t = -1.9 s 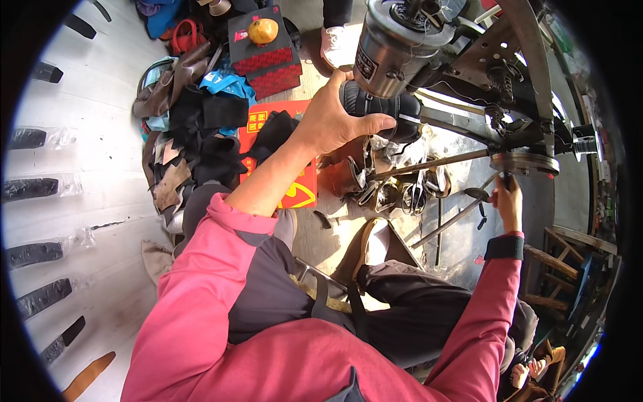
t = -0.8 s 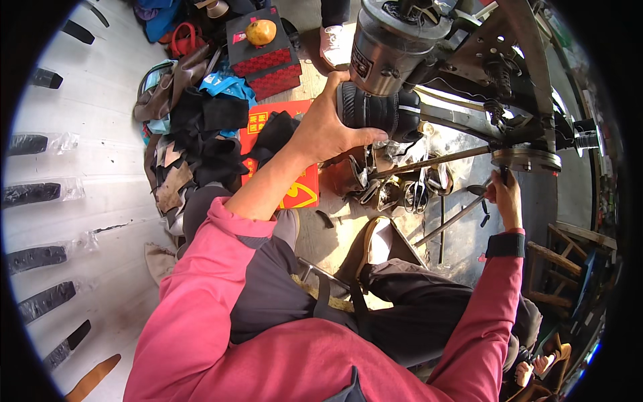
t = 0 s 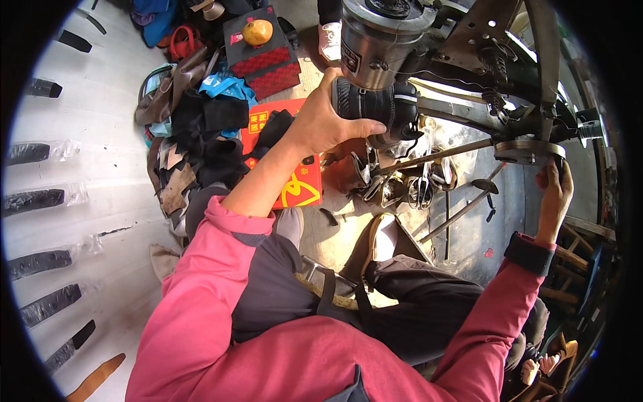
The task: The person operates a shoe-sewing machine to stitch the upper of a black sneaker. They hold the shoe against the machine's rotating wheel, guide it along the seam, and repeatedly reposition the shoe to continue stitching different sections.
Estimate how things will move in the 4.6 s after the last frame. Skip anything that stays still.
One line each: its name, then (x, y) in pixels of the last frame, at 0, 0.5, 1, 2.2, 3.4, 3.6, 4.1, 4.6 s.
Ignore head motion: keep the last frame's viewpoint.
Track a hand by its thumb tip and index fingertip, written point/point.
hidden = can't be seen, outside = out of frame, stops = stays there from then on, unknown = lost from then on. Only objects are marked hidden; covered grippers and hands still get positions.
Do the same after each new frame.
black sneaker with grey stripes: (380, 113) (381, 114) (380, 116) (381, 134) (387, 142) (383, 142) (382, 142) (386, 148)
left hand: (385, 132)/(356, 83) (384, 130)/(362, 87) (382, 128)/(360, 87) (377, 117)/(372, 88) (378, 121)/(381, 98) (378, 123)/(382, 102) stops
right hand: (552, 160)/(547, 161) (538, 160)/(532, 160) (514, 160)/(509, 161) (540, 159)/(535, 158) (409, 130)/(419, 114) (397, 131)/(409, 117) (415, 130)/(404, 108) (378, 153)/(374, 140)

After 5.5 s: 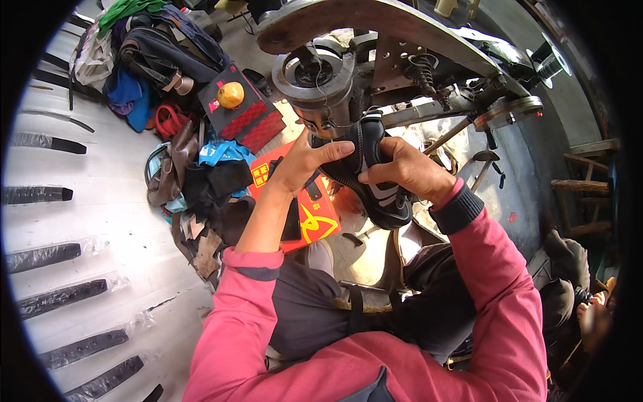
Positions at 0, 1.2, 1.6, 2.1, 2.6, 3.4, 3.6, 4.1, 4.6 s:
black sneaker with grey stripes: (374, 171) (372, 171) (368, 171) (370, 171) (372, 171) (363, 158) (357, 172) (352, 183) (354, 183)
left hand: (347, 145)/(344, 122) (345, 142)/(347, 121) (345, 142)/(339, 119) (346, 144)/(344, 122) (341, 142)/(341, 122) (315, 154)/(297, 116) (296, 165)/(287, 128) (305, 158)/(296, 128) (292, 158)/(287, 132)
right hand: (363, 179)/(357, 168) (362, 169)/(354, 157) (369, 175)/(356, 148) (367, 183)/(355, 161) (363, 187)/(352, 170) (351, 189)/(343, 180) (350, 193)/(339, 186) (349, 203)/(345, 162) (360, 213)/(351, 178)

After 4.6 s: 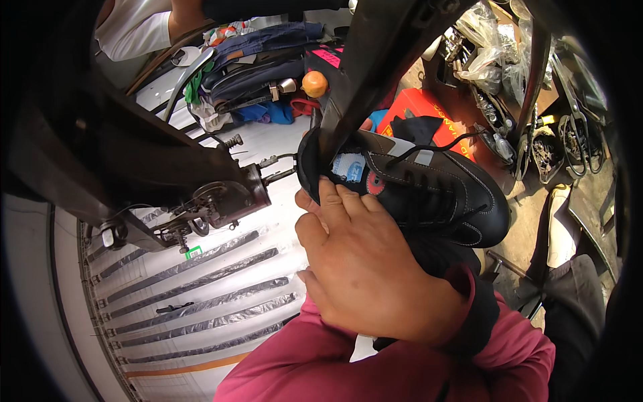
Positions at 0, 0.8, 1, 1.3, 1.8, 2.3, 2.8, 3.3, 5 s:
black sneaker with grey stripes: (402, 183) (400, 158) (357, 169) (372, 181) (378, 179) (383, 169) (378, 164) (365, 182) (374, 169)
left hand: (315, 182)/(326, 139) (318, 173)/(328, 130) (324, 167)/(328, 119) (335, 157)/(340, 115) (343, 159)/(347, 115) (343, 164)/(334, 132) (349, 151)/(330, 125) (344, 160)/(331, 120) (347, 150)/(327, 122)
right hand: (314, 264)/(318, 223) (343, 202)/(340, 152) (334, 202)/(337, 158) (357, 204)/(356, 167) (366, 210)/(364, 179) (391, 188)/(373, 166) (397, 157)/(398, 124) (368, 189)/(354, 163) (402, 177)/(383, 176)

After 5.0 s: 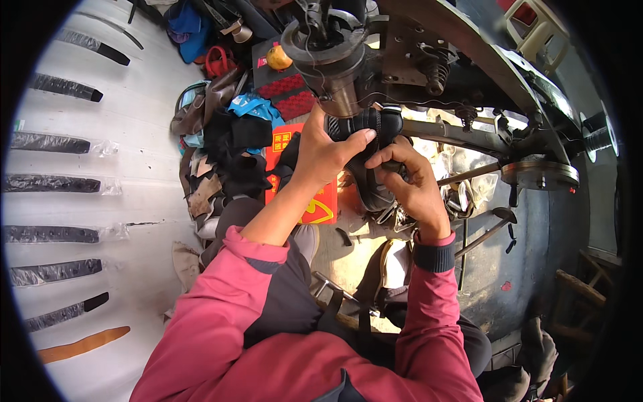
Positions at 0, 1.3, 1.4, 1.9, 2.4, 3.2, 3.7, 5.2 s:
black sneaker with grey stripes: (370, 159) (376, 142) (376, 146) (376, 157) (378, 163) (379, 170) (380, 159) (367, 168)
left hand: (369, 135)/(354, 103) (383, 136)/(356, 88) (383, 137)/(358, 86) (381, 135)/(359, 87) (380, 131)/(354, 93) (377, 131)/(359, 92) (356, 127)/(353, 98) (364, 133)/(369, 125)
right hand: (386, 176)/(376, 167) (508, 187)/(509, 197) (505, 185)/(506, 196) (536, 191)/(535, 199) (546, 189)/(544, 194) (508, 188)/(510, 183) (390, 183)/(401, 186) (370, 181)/(375, 181)

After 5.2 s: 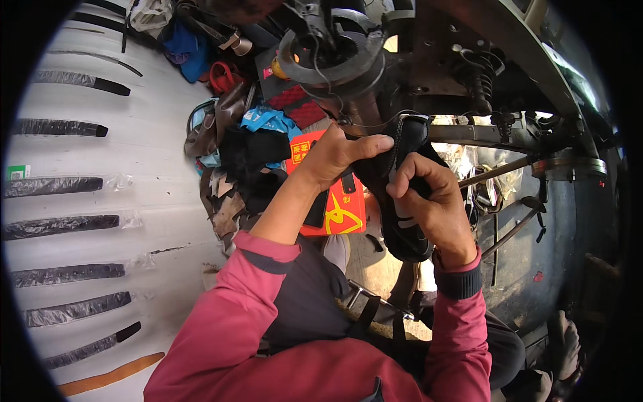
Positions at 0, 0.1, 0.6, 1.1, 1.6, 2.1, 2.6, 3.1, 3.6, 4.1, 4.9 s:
left hand: (387, 143)/(391, 131) (389, 145)/(392, 125) (401, 146)/(383, 101) (402, 141)/(393, 104) (399, 148)/(377, 98) (402, 146)/(371, 111) (401, 146)/(376, 108) (398, 147)/(378, 105) (399, 144)/(374, 113) (404, 141)/(376, 104) (403, 143)/(379, 99)
right hand: (399, 194)/(404, 195) (404, 190)/(405, 191) (427, 181)/(432, 169) (411, 179)/(425, 170) (417, 172)/(429, 185) (421, 170)/(420, 162) (413, 169)/(423, 143) (399, 175)/(394, 162) (402, 169)/(395, 160) (417, 173)/(431, 144) (558, 173)/(555, 183)

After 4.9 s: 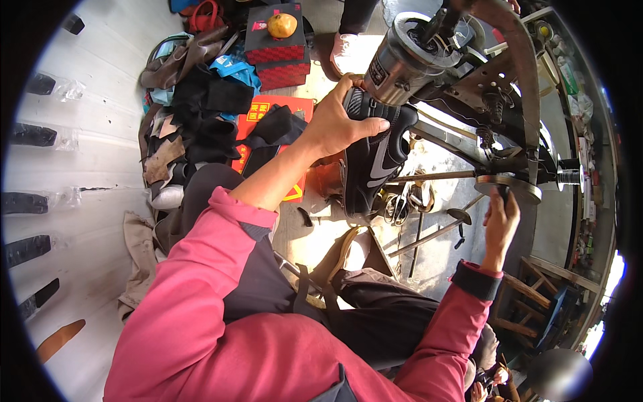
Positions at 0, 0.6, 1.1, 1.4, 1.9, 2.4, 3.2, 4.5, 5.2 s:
black sneaker with grey stripes: (374, 153) (373, 160) (372, 164) (373, 165) (372, 167) (371, 168) (370, 168) (368, 164) (369, 169)
right hand: (496, 191)/(491, 198) (486, 191)/(482, 201) (480, 192)/(476, 201) (511, 202)/(508, 205) (513, 202)/(509, 202) (524, 203)/(521, 203) (396, 144)/(412, 124) (373, 135)/(366, 133) (390, 139)/(394, 125)

